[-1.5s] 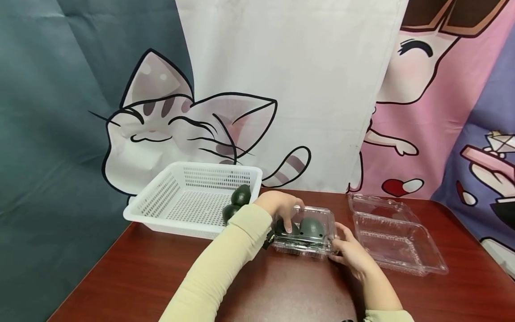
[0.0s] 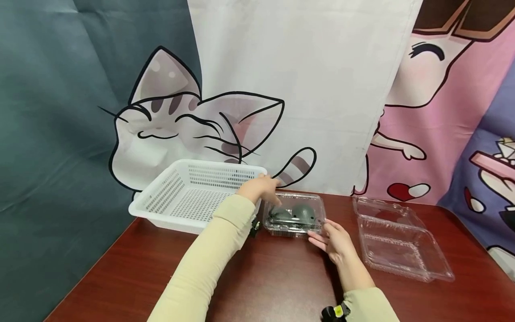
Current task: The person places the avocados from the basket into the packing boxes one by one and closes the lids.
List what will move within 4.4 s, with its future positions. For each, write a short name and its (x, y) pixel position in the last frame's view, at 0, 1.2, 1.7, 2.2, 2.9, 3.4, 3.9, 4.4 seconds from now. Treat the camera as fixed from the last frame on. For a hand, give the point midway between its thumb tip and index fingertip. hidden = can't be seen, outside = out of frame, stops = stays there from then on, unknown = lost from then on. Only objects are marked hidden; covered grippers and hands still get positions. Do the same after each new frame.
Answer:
clear plastic clamshell box: (295, 215) (287, 194) stops
clear plastic clamshell box: (398, 238) (398, 238) (398, 238) (388, 237) (354, 229) (351, 227) (343, 220) (330, 220)
left hand: (281, 195) (261, 198) (260, 197) (263, 196) (267, 185) (263, 182) (254, 182) (239, 192)
right hand: (325, 224) (320, 192) unknown

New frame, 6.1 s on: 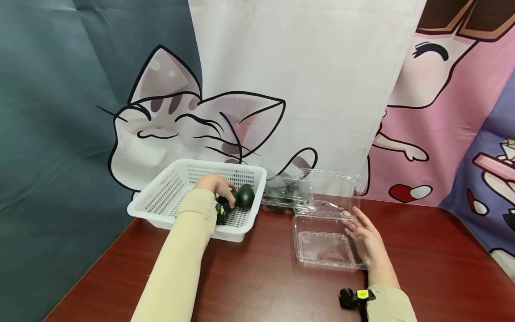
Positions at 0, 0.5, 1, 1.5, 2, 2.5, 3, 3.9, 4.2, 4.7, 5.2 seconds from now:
dark green avocado: (228, 199) (239, 189) (247, 179) (252, 181) (258, 180) (268, 184) (276, 186) (292, 192) (296, 196) (301, 199) (307, 203)
left hand: (235, 200) (244, 189) (250, 180) (251, 182) (257, 181) (267, 185) (275, 187) (292, 193) (295, 196) (301, 200) (309, 203)

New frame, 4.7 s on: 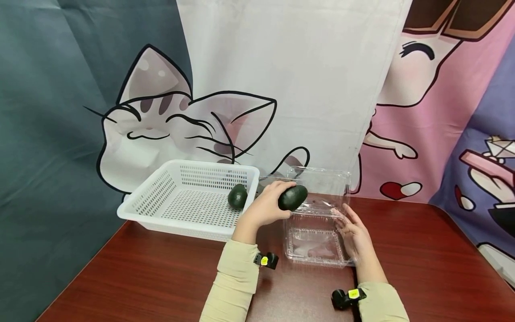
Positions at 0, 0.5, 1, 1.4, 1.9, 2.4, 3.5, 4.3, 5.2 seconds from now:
dark green avocado: (293, 198) (299, 202) (301, 205) (303, 212) (305, 222) (306, 231) (303, 241) (307, 246) (307, 246)
left hand: (293, 199) (301, 202) (305, 206) (306, 213) (311, 221) (314, 230) (310, 238) (309, 236) (238, 160)

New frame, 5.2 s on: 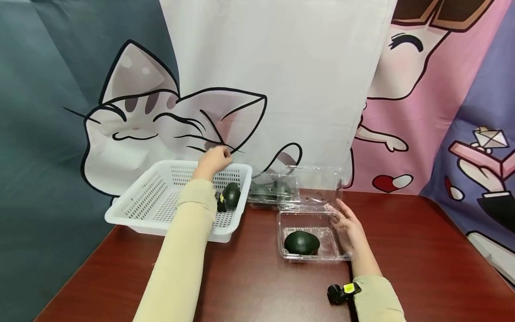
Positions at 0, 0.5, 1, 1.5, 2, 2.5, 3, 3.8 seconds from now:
dark green avocado: (231, 195) (230, 197) (231, 196) (231, 194) (231, 178) (236, 165) (248, 162) (273, 163)
left hand: (229, 159) (233, 184) (235, 188) (234, 191) (234, 175) (240, 163) (253, 160) (278, 164)

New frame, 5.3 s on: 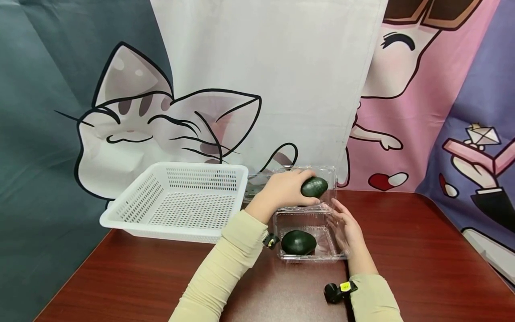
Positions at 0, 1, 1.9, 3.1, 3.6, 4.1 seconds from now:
clear plastic clamshell box: (309, 220) (310, 221) (310, 221) (312, 226) (313, 234) (312, 234)
dark green avocado: (314, 187) (323, 219) (321, 236) stops
left hand: (318, 190) (323, 223) (318, 228) (297, 195) (295, 226) (295, 226)
right hand: (334, 206) (334, 206) (334, 207) (348, 208) (351, 231) (346, 240)

